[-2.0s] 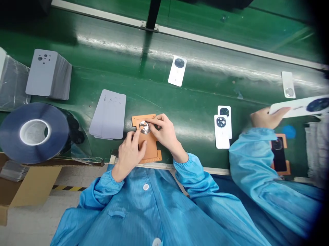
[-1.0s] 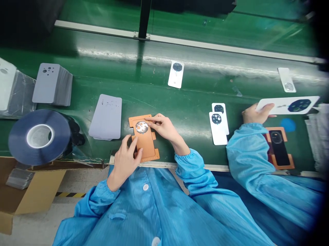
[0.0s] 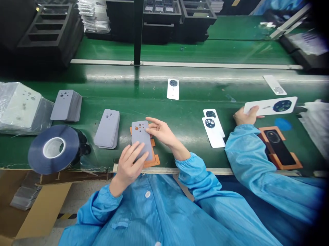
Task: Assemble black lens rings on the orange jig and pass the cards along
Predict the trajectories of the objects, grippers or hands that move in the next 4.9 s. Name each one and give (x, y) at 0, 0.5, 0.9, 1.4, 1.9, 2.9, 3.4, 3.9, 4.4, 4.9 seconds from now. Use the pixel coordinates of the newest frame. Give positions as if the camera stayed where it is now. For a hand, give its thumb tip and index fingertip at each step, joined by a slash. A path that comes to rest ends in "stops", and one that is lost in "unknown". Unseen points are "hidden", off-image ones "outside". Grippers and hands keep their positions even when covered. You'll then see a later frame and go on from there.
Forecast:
grey and white phone back card: (142, 141) (145, 145) (144, 145) (143, 143) (142, 145) (137, 93) (133, 94) (128, 98) stops
black lens ring: hidden hidden hidden hidden hidden (136, 86) (131, 88) (126, 93) stops
dark blue tape roll: (54, 148) (54, 148) (54, 148) (54, 148) (54, 148) (54, 148) (54, 148) (54, 148) (51, 148) (47, 146)
left hand: (140, 158)/(148, 153) (144, 165)/(149, 156) (144, 166)/(149, 157) (144, 165)/(149, 156) (134, 150)/(135, 147) (119, 155)/(125, 152) unknown
right hand: (145, 129)/(144, 118) (150, 136)/(143, 126) (149, 137)/(145, 126) (137, 145)/(135, 134) (146, 144)/(145, 134) (144, 98)/(145, 94) (138, 95)/(139, 92) (85, 170)/(81, 164) (99, 161)/(98, 159) (104, 165)/(96, 160)

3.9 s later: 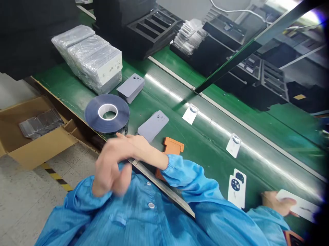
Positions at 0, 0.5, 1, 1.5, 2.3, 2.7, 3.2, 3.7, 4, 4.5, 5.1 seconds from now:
grey and white phone back card: (153, 126) (153, 126) (153, 126) (153, 126) (153, 126) (153, 126) (153, 126) (153, 126) (153, 126) (155, 126) (174, 154)
black lens ring: hidden (131, 134) (130, 136) (123, 135) (177, 150) (175, 149) (175, 149) (175, 150) (175, 151) (178, 150) hidden
dark blue tape roll: (107, 112) (106, 108) (104, 105) stops
right hand: (120, 146)/(118, 138) (134, 147)/(133, 144) (134, 152)/(130, 144) (134, 151)/(129, 142) (182, 151)/(180, 148) (181, 150)/(178, 147) (181, 151)/(177, 146) (182, 152)/(177, 146) (183, 153)/(180, 147) (181, 148)/(177, 144) (186, 151)/(187, 138)

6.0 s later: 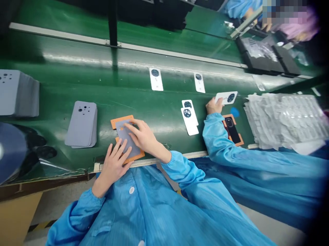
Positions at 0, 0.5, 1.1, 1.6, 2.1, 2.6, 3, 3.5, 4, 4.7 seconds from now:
grey and white phone back card: (128, 139) (125, 137) (124, 140) (108, 147) (109, 138) (106, 80) (101, 78) (30, 90) stops
black lens ring: hidden hidden hidden (93, 137) (99, 125) (100, 70) (97, 70) (34, 78) stops
black lens ring: hidden hidden hidden hidden hidden hidden hidden hidden (57, 157) (44, 165)
left hand: (130, 159)/(132, 147) (131, 159)/(130, 149) (130, 159)/(131, 146) (113, 146)/(115, 142) (108, 141)/(112, 139) (108, 154)/(110, 156) (43, 176)/(46, 173) (57, 166)/(63, 168) (57, 170)/(63, 166) (39, 169)/(45, 165)
right hand: (130, 133)/(124, 125) (115, 142)/(117, 127) (130, 140)/(130, 128) (126, 154)/(118, 143) (126, 144)/(124, 134) (116, 84)/(117, 83) (114, 81)/(116, 81) (70, 146)/(69, 144) (71, 165)/(58, 164) (70, 162)/(58, 167)

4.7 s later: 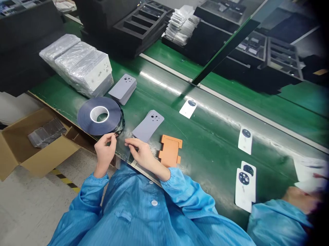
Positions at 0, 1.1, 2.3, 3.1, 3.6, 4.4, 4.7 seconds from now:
grey and white phone back card: (148, 126) (148, 126) (148, 126) (148, 126) (148, 126) (176, 155) (173, 157)
black lens ring: (116, 135) (172, 151) (173, 147) (172, 147) (173, 146) hidden hidden
left hand: (114, 136)/(115, 135) (163, 154)/(162, 156) (165, 155)/(167, 148) (164, 155)/(167, 149) (152, 147)/(154, 133) (170, 179)/(179, 166) (164, 177)/(174, 170)
right hand: (131, 145)/(123, 143) (179, 152)/(176, 150) (179, 148)/(176, 143) (179, 147)/(174, 143) (183, 145)/(178, 143) (183, 148)/(182, 136) (181, 151)/(179, 141)

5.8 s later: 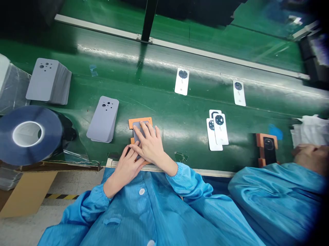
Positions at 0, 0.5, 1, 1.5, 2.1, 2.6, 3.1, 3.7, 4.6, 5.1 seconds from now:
grey and white phone back card: (141, 139) (144, 142) (129, 146) (129, 98) (131, 75) (131, 73) (146, 74) stops
black lens ring: hidden hidden (129, 133) (129, 85) (133, 67) (132, 65) (167, 69) stops
black lens ring: hidden hidden hidden hidden hidden hidden hidden (80, 151) (56, 154) (133, 147)
dark blue tape roll: (28, 134) (28, 134) (28, 134) (28, 134) (28, 134) (28, 134) (26, 138) (42, 138) (29, 132) (29, 132)
left hand: (144, 162)/(147, 155) (144, 162)/(145, 152) (126, 145)/(128, 147) (115, 144)/(119, 140) (88, 159)/(97, 155) (61, 160)/(63, 157) (81, 150)/(87, 147) (74, 154)/(83, 157) (44, 162)/(50, 159) (126, 144)/(129, 142)
right hand: (130, 145)/(134, 127) (147, 142)/(149, 131) (140, 151)/(138, 140) (138, 107)/(139, 101) (140, 80)/(142, 79) (138, 85)/(137, 81) (86, 143)/(82, 141) (86, 158)/(82, 160) (87, 157)/(86, 155) (133, 143)/(132, 138)

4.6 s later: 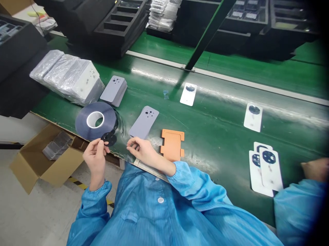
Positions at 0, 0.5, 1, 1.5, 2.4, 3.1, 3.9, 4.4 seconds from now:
grey and white phone back card: (144, 123) (144, 123) (144, 123) (144, 123) (144, 123) (144, 123) (147, 129) (174, 150)
black lens ring: (108, 139) (167, 152) (176, 142) (174, 141) (174, 141) (174, 141) (173, 140) hidden
left hand: (104, 141)/(105, 141) (163, 147)/(163, 147) (163, 148)/(164, 144) (166, 149)/(169, 142) (167, 150)/(168, 144) (151, 141)/(149, 127) (143, 142)/(147, 134) (168, 163)/(178, 158)
right hand: (128, 148)/(127, 146) (170, 148)/(168, 144) (180, 139)/(178, 138) (178, 139)/(176, 137) (180, 139)/(176, 135) (184, 145)/(180, 142) (187, 148)/(181, 143) (190, 144)/(184, 132)

